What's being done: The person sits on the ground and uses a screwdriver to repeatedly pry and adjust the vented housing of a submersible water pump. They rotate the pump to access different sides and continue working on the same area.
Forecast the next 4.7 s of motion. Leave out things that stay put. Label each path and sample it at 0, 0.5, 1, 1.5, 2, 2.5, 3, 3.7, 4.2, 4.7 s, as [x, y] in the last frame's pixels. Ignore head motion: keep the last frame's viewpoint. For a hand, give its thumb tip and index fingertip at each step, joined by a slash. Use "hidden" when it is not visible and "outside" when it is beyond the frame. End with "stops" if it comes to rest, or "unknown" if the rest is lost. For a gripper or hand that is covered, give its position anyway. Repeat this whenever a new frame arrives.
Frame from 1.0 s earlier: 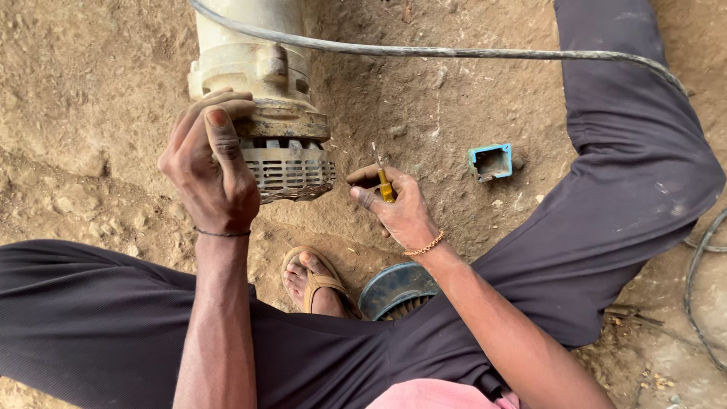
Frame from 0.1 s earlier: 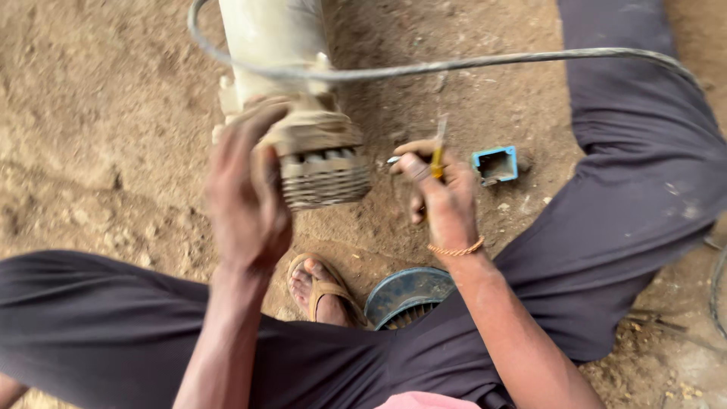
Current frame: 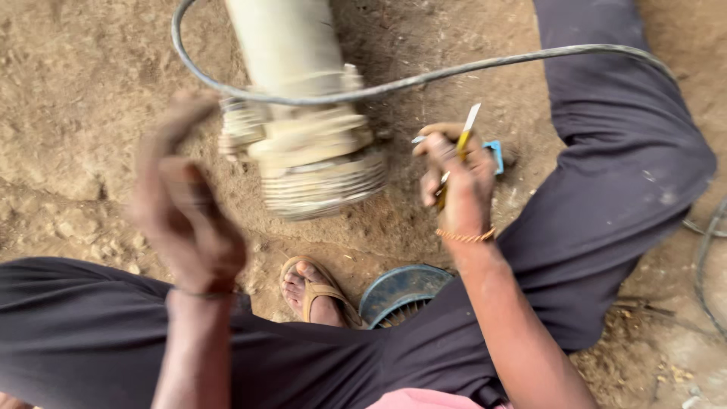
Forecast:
cream submersible water pump: [301, 102] [364, 96] [376, 82] [382, 76] [389, 75] [394, 68] [402, 71] [416, 63] [412, 62] [408, 66]
yellow-handled screwdriver: [461, 145] [520, 148] [519, 134] [539, 144] [506, 165] [517, 159] [519, 166] stops
small metal screw: [418, 140] [499, 125] [484, 124] [502, 121] hidden hidden hidden hidden hidden [481, 149]
left hand: [186, 158]/[220, 109] [325, 151]/[279, 81] [354, 153]/[321, 91] [335, 151]/[341, 85] [344, 149]/[357, 103] [368, 176]/[376, 134] [375, 186]/[383, 138] [389, 174]/[380, 102] [393, 172]/[379, 104] [390, 184]/[371, 111]
right hand: [432, 141]/[428, 137] [512, 126]/[507, 118] [499, 124]/[494, 116] [511, 129]/[514, 119] [470, 153]/[476, 151] [482, 145]/[489, 145] [489, 146]/[493, 149] [495, 148]/[497, 149] [493, 142]/[495, 145] [490, 153]/[493, 143]

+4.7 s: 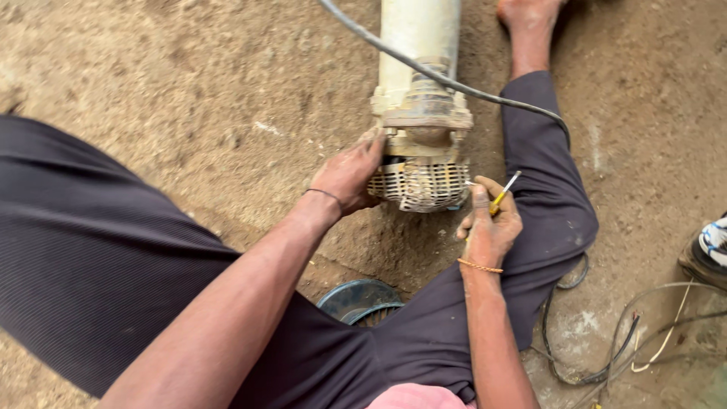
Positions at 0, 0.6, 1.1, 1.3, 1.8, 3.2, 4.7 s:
cream submersible water pump: [421, 105] [413, 104] [412, 106] [415, 104] [420, 97] [430, 84] [437, 75]
yellow-handled screwdriver: [499, 200] [498, 203] [476, 194] [476, 189] [481, 189] [483, 188] [492, 193]
left hand: [374, 198]/[378, 130] [370, 206]/[373, 135] [369, 205]/[373, 134] [371, 203]/[376, 130] [377, 199]/[381, 130] [374, 177]/[394, 129] [390, 169]/[402, 131]
right hand: [479, 187]/[478, 181] [479, 189]/[476, 183] [459, 183]/[464, 176] [458, 181]/[462, 174] [456, 181]/[459, 176] [480, 188]/[469, 177] [467, 191]/[469, 177]

